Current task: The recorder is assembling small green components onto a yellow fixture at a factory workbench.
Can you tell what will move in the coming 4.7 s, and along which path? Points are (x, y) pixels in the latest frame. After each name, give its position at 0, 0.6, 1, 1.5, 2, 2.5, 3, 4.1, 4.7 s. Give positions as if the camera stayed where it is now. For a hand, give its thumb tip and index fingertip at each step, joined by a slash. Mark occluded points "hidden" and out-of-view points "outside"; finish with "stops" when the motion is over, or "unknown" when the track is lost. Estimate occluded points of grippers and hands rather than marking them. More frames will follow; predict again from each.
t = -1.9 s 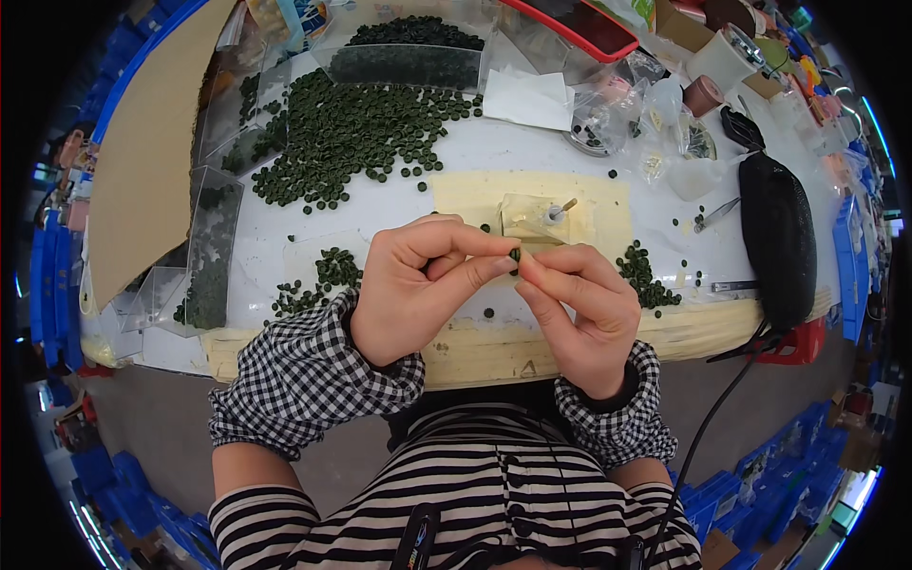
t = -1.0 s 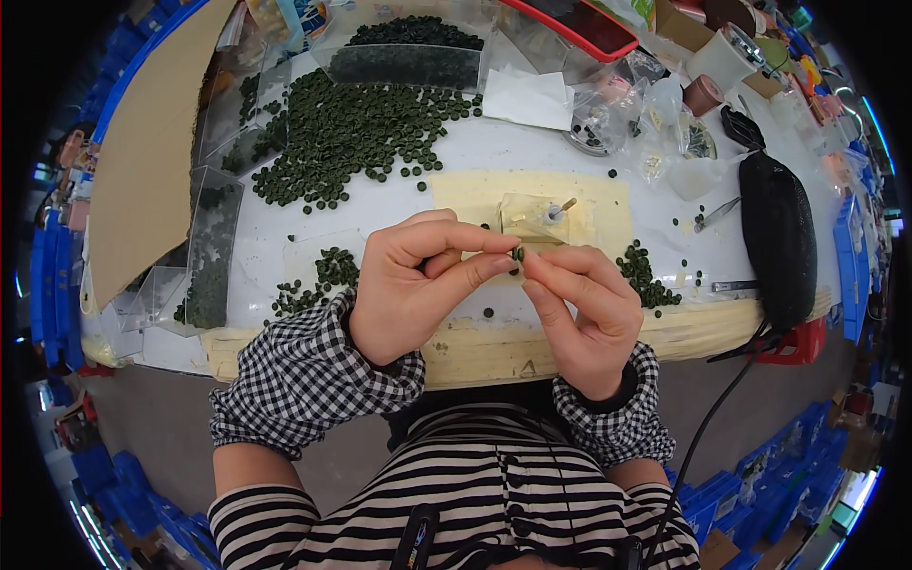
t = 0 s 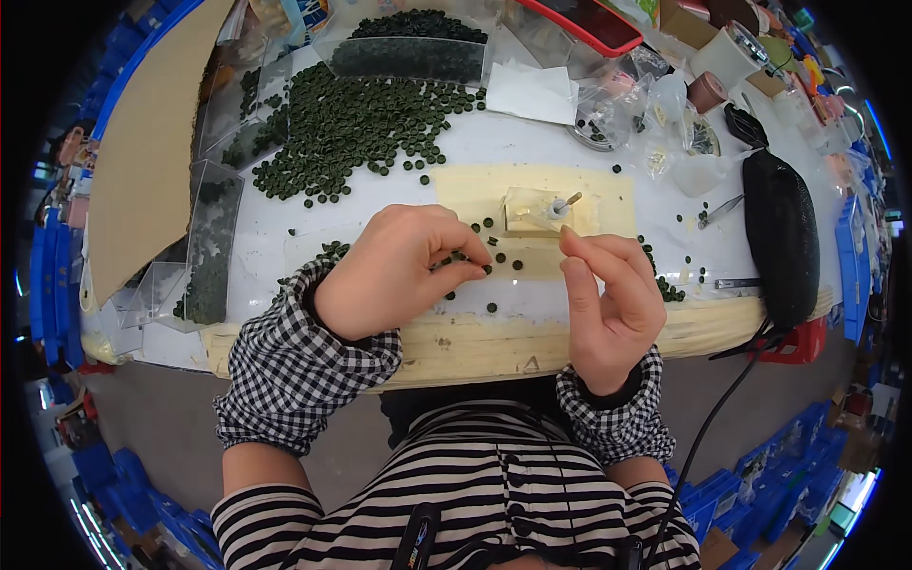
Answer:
needle applicator with wooden handle: (573, 199) (573, 199) (595, 200) (573, 228) (569, 234) (556, 232) (586, 199) (567, 196) (567, 196)
small green round component: hidden hidden hidden (501, 229) (505, 235) (510, 241) (507, 238) (502, 229) (512, 251)
left hand: (477, 275)/(484, 257) (449, 192)/(485, 197) (459, 193)/(498, 193) (475, 219)/(508, 218) (484, 225)/(517, 223) (484, 231)/(519, 232) (484, 232)/(514, 225) (482, 230)/(506, 216) (494, 256)/(509, 240)
right hand: (565, 262)/(569, 233) (593, 207)/(603, 182) (610, 207)/(619, 194) (594, 227)/(600, 208) (586, 226)/(587, 212) (570, 229)/(572, 215) (595, 198)/(609, 192) (625, 279)/(631, 264) (563, 272)/(562, 247)

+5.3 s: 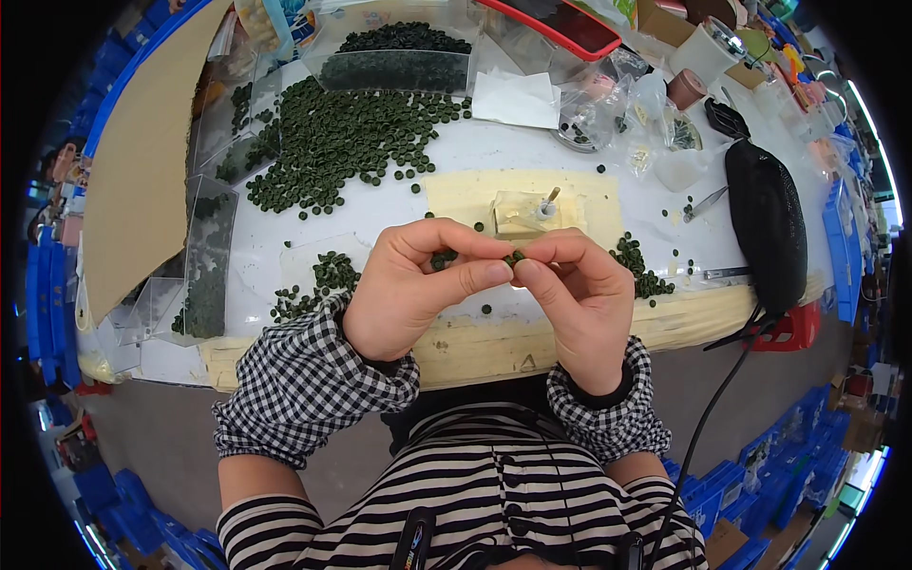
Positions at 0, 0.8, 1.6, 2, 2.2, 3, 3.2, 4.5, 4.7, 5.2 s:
right hand: (520, 274)/(521, 249) (520, 276)/(520, 256) (519, 274)/(519, 246) (514, 287)/(511, 259) (517, 285)/(513, 256) (518, 286)/(513, 256) (520, 287)/(514, 260) stops

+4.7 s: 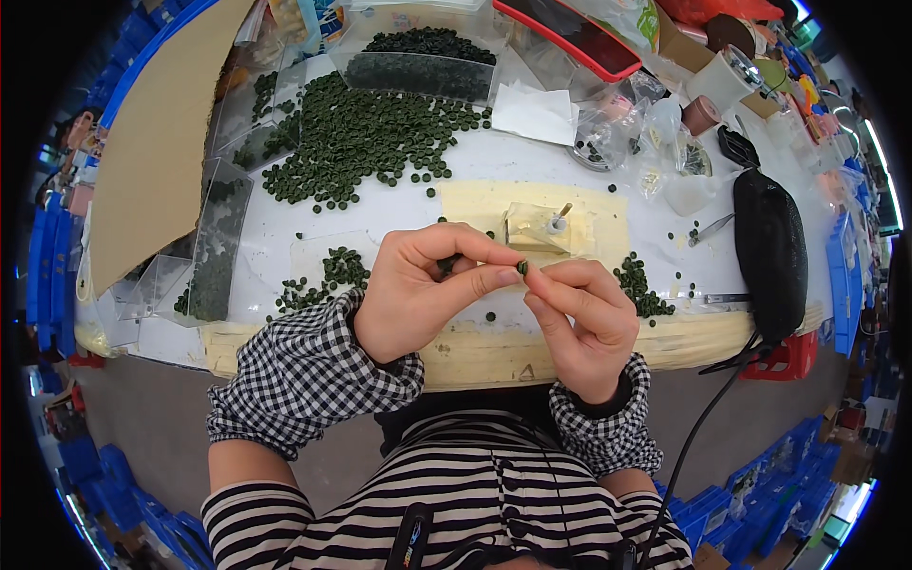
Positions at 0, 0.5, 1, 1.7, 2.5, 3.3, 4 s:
needle applicator with wooden handle: (564, 211) (564, 211) (564, 211) (564, 211) (564, 211) (564, 211) (636, 239)
small green round component: (522, 266) (520, 274) (523, 271) (524, 271) (510, 272) (480, 290) (480, 290)
left hand: (501, 282)/(510, 266) (499, 287)/(511, 273) (501, 288)/(511, 267) (498, 287)/(510, 266) (485, 282)/(490, 263) (437, 192)/(470, 195) (482, 240)/(507, 228)
right hand: (529, 297)/(528, 269) (528, 303)/(525, 276) (532, 298)/(532, 271) (535, 298)/(533, 270) (548, 283)/(554, 257) (587, 236)/(593, 212) (645, 240)/(655, 223)

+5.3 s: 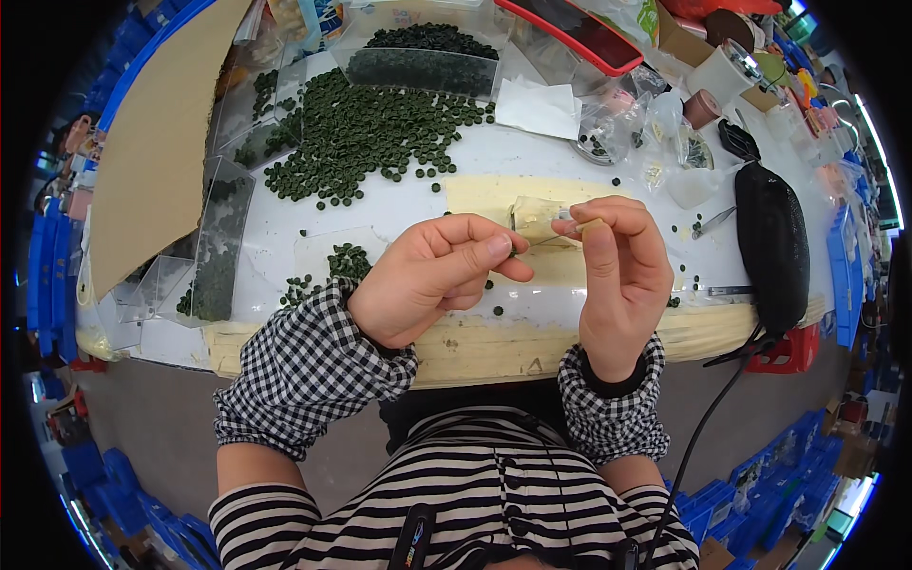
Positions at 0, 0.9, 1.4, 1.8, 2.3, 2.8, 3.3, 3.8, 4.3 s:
needle applicator with wooden handle: (567, 234) (578, 209) stops
left hand: (492, 236)/(520, 248) (491, 237)/(513, 234) (491, 234)/(512, 228) (495, 244)/(514, 234) (500, 260)/(512, 251) (499, 252)/(509, 244) (501, 262)/(509, 246) stops
right hand: (586, 228)/(584, 215) (645, 262)/(651, 256) (629, 272)/(635, 265) (587, 270)/(596, 258) (534, 269)/(535, 250) (528, 275)/(530, 247) (522, 286)/(521, 255) (524, 285)/(524, 254) (530, 281)/(530, 247)

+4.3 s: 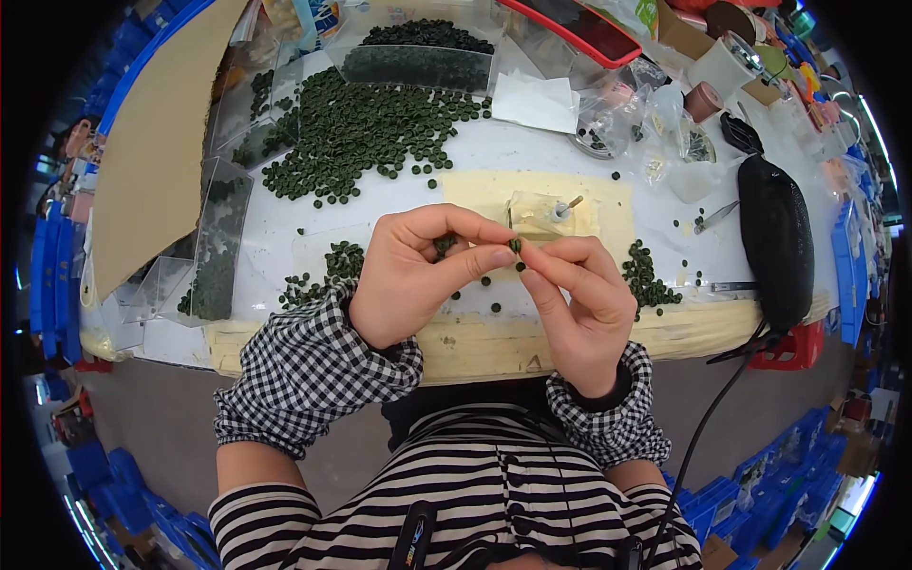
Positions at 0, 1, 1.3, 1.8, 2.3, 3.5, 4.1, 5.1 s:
small green round component: (516, 245) (514, 252) (514, 254) (514, 254) (516, 250) (518, 254) (520, 253) (476, 297)
left hand: (495, 258)/(503, 241) (494, 265)/(502, 247) (494, 266)/(503, 251) (493, 266)/(501, 251) (502, 263)/(509, 239) (498, 268)/(506, 250) (496, 271)/(509, 245) (497, 282)/(503, 255)
right hand: (526, 278)/(524, 243) (522, 287)/(520, 254) (520, 288)/(519, 257) (520, 287)/(518, 256) (524, 284)/(521, 252) (525, 285)/(524, 254) (527, 284)/(528, 251) (556, 269)/(561, 237)

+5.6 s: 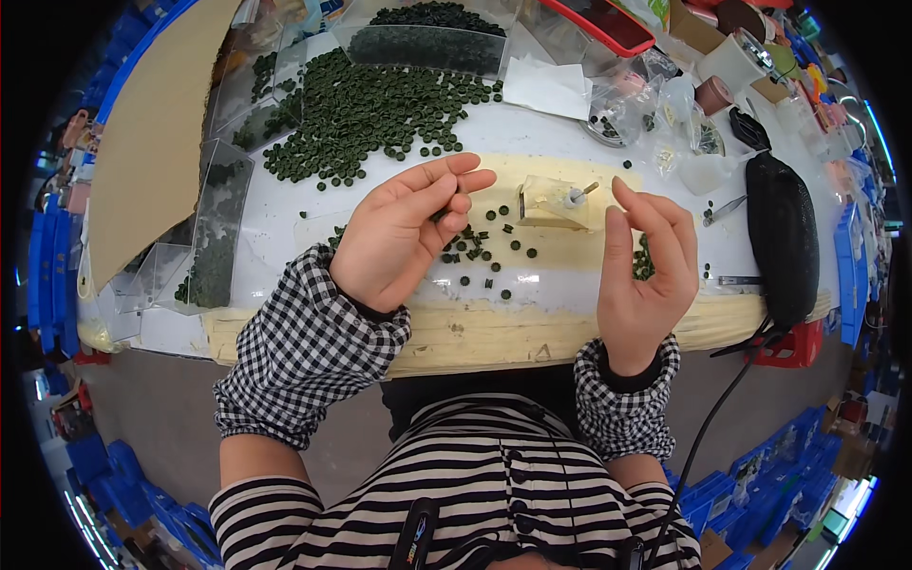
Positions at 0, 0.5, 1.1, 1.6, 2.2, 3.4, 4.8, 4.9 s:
needle applicator with wooden handle: (589, 190) (584, 190) (572, 210) (567, 207) (607, 182) (577, 185) stops
small green round component: hidden (475, 184) (515, 221) (521, 227) (521, 225) (518, 221) (532, 240) (531, 240)
left hand: (450, 170)/(471, 162) (464, 171)/(498, 173) (495, 206)/(527, 213) (502, 220)/(532, 214) (501, 218)/(530, 215) (498, 218)/(520, 211) (510, 250)/(517, 236) (509, 250)/(515, 235)
right hand: (613, 215)/(620, 186) (601, 192)/(607, 184) (598, 205)/(596, 188) (586, 205)/(577, 190) (619, 183)/(625, 178) (631, 265)/(642, 260) (540, 258)/(545, 240) (540, 258)/(544, 238)

